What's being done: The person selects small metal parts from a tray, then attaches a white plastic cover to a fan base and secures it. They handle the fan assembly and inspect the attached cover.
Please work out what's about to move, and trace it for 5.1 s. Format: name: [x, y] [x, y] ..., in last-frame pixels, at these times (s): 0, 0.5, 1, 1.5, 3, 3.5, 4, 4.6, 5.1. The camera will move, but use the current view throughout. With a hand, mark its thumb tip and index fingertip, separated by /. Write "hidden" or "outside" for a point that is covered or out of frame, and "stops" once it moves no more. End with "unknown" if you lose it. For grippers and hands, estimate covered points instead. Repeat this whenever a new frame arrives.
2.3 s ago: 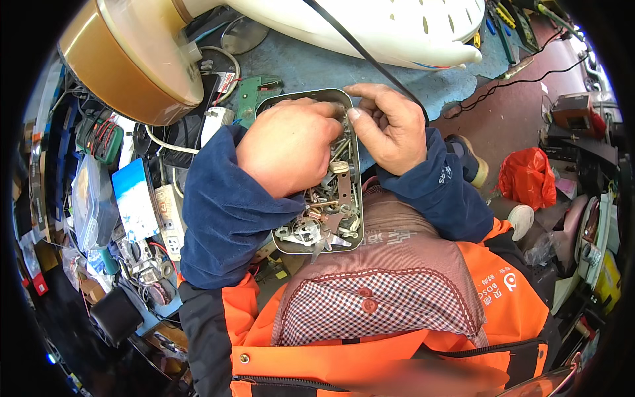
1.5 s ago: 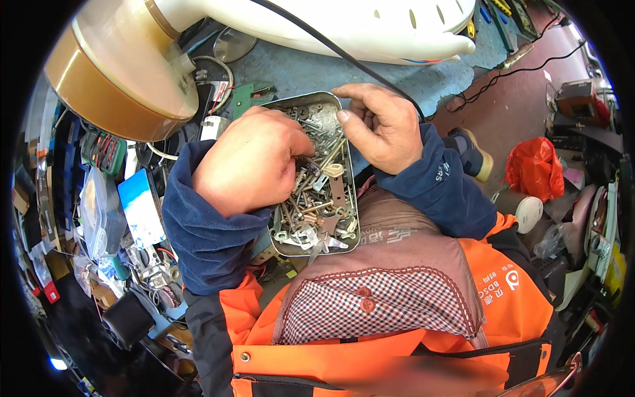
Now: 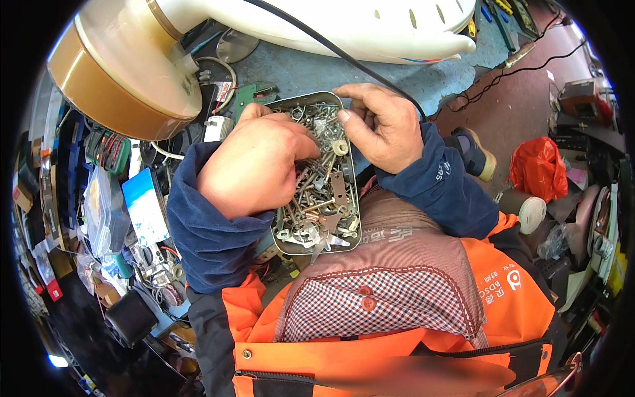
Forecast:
left hand: [285, 165]/[307, 158] [278, 181]/[309, 163] [283, 172]/[307, 163] [283, 173]/[305, 169] [282, 174]/[306, 168] [285, 174]/[307, 167] [282, 176]/[305, 169] [279, 179]/[303, 173] [280, 181]/[300, 173]
right hand: [342, 117]/[340, 95] [340, 115]/[334, 90] [337, 127]/[310, 122] [327, 118]/[311, 119] [333, 111]/[318, 106] [323, 111]/[313, 101] [321, 112]/[306, 109] [326, 119]/[311, 112] [320, 110]/[305, 107]

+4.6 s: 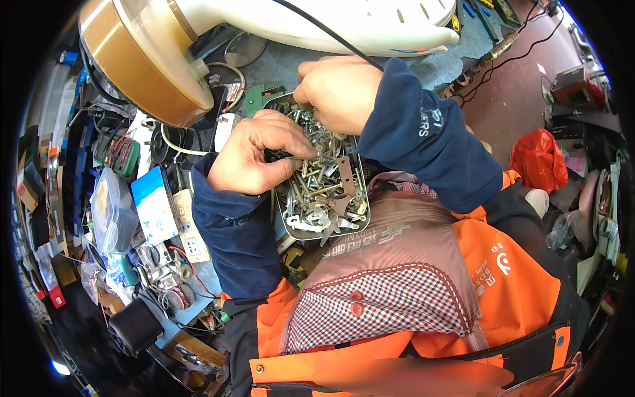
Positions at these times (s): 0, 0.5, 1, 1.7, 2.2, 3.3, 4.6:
right hand: [328, 111]/[315, 106] [322, 103]/[308, 101] [320, 102]/[307, 99] [326, 125]/[314, 120] [330, 120]/[317, 115] [339, 131]/[319, 131] [330, 94]/[317, 91]

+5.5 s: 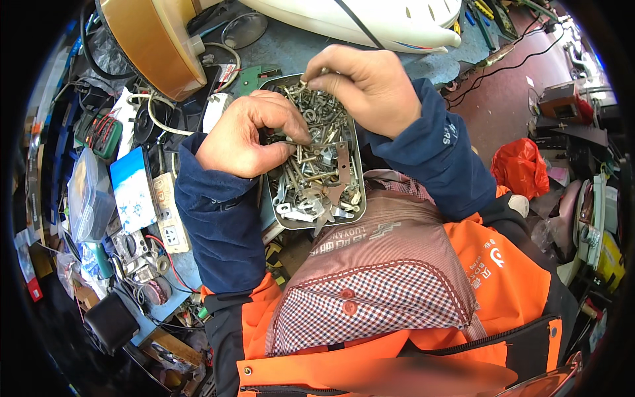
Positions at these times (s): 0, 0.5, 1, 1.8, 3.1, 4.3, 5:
long thin metal rod: [310, 87] [306, 92] [325, 82] [336, 101] [338, 97] [336, 114] [332, 100]
right hand: [316, 82]/[310, 73] [314, 91]/[307, 83] [334, 82]/[329, 74] [343, 98]/[336, 89] [344, 93]/[340, 86] [339, 110]/[332, 102] [340, 96]/[334, 84]

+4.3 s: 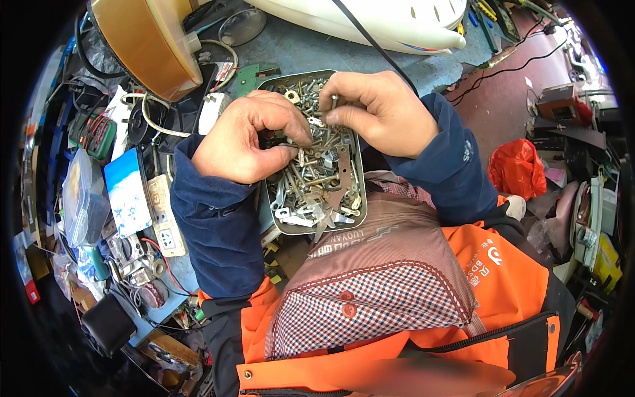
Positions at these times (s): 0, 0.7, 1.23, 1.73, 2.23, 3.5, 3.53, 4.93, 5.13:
long thin metal rod: [328, 117] [324, 103] [320, 103] [315, 119] [310, 114] [319, 111] [317, 114] [314, 111] [354, 94]
left hand: [285, 157]/[301, 148] [282, 158]/[297, 152] [273, 160]/[289, 156] [268, 162]/[285, 159] [265, 165]/[282, 159] [259, 167]/[277, 162] [259, 167]/[277, 162] [268, 151]/[282, 147] [270, 129]/[284, 118]
right hand: [331, 113]/[325, 104] [332, 98]/[326, 86] [331, 95]/[322, 85] [323, 117]/[317, 108] [324, 112]/[314, 103] [326, 107]/[316, 92] [324, 113]/[312, 98] [328, 104]/[316, 88] [353, 97]/[337, 79]

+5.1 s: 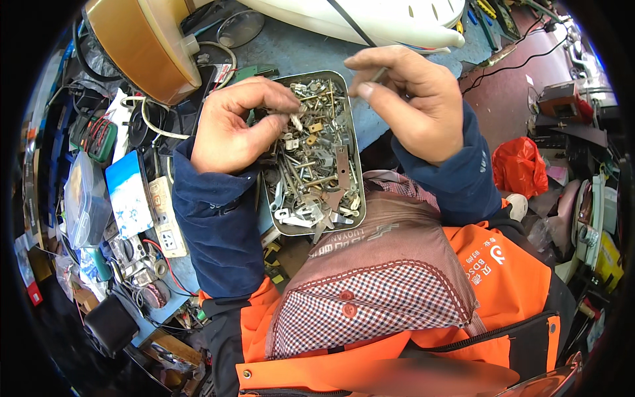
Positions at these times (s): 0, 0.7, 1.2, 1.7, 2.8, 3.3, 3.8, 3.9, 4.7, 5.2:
L-shaped metal bracket: [343, 175] [349, 173] [328, 120] [267, 103] [267, 103] [267, 103] [267, 103] [267, 103] [267, 103] [315, 83]
long thin metal rod: [365, 88] [366, 112] [363, 87] [325, 76] [274, 99] [274, 96] [274, 102] [275, 101] [358, 96] [353, 83]
left hand: [280, 123]/[294, 112] [334, 159]/[337, 136] [284, 106]/[286, 105] [228, 72]/[229, 64] [300, 266]/[307, 271] [303, 264]/[307, 267] [259, 279]/[263, 272] [231, 253]/[236, 240] [312, 126]/[314, 118] [304, 126]/[304, 105]
right hand: [364, 91]/[348, 73] [369, 106]/[357, 94] [370, 85]/[360, 67] [341, 72]/[341, 63] [289, 93]/[287, 88] [287, 92]/[284, 87] [286, 98]/[283, 90] [289, 97]/[285, 89] [360, 90]/[356, 79] [349, 85]/[348, 75]

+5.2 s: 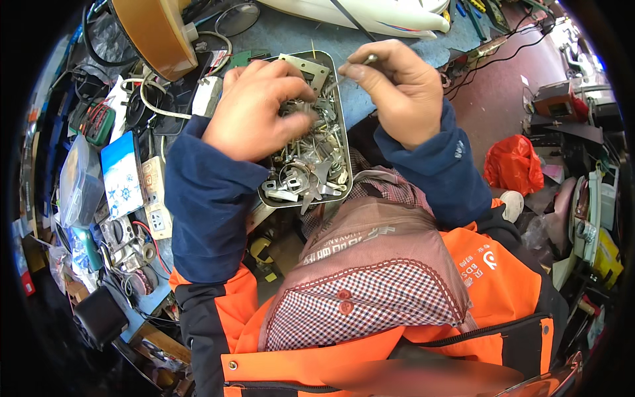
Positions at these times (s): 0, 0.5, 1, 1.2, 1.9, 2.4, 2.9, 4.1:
L-shaped metal bracket: [312, 72] [308, 58] [312, 57] stops
long thin metal rod: [349, 73] [326, 79] [319, 105] [320, 93] [316, 96] [326, 111] [323, 90] [323, 116]
left hand: [300, 115]/[300, 94] [310, 114]/[309, 74] [305, 98]/[299, 79] [306, 109]/[306, 75] [303, 103]/[305, 76] [304, 103]/[307, 73] [299, 99]/[306, 69] [298, 93]/[306, 70]
right hand: [345, 75]/[344, 66] [332, 80]/[329, 69] [330, 103]/[322, 96] [332, 93]/[327, 79] [328, 95]/[321, 86] [332, 114]/[330, 102] [333, 91]/[329, 78] [329, 116]/[324, 105]

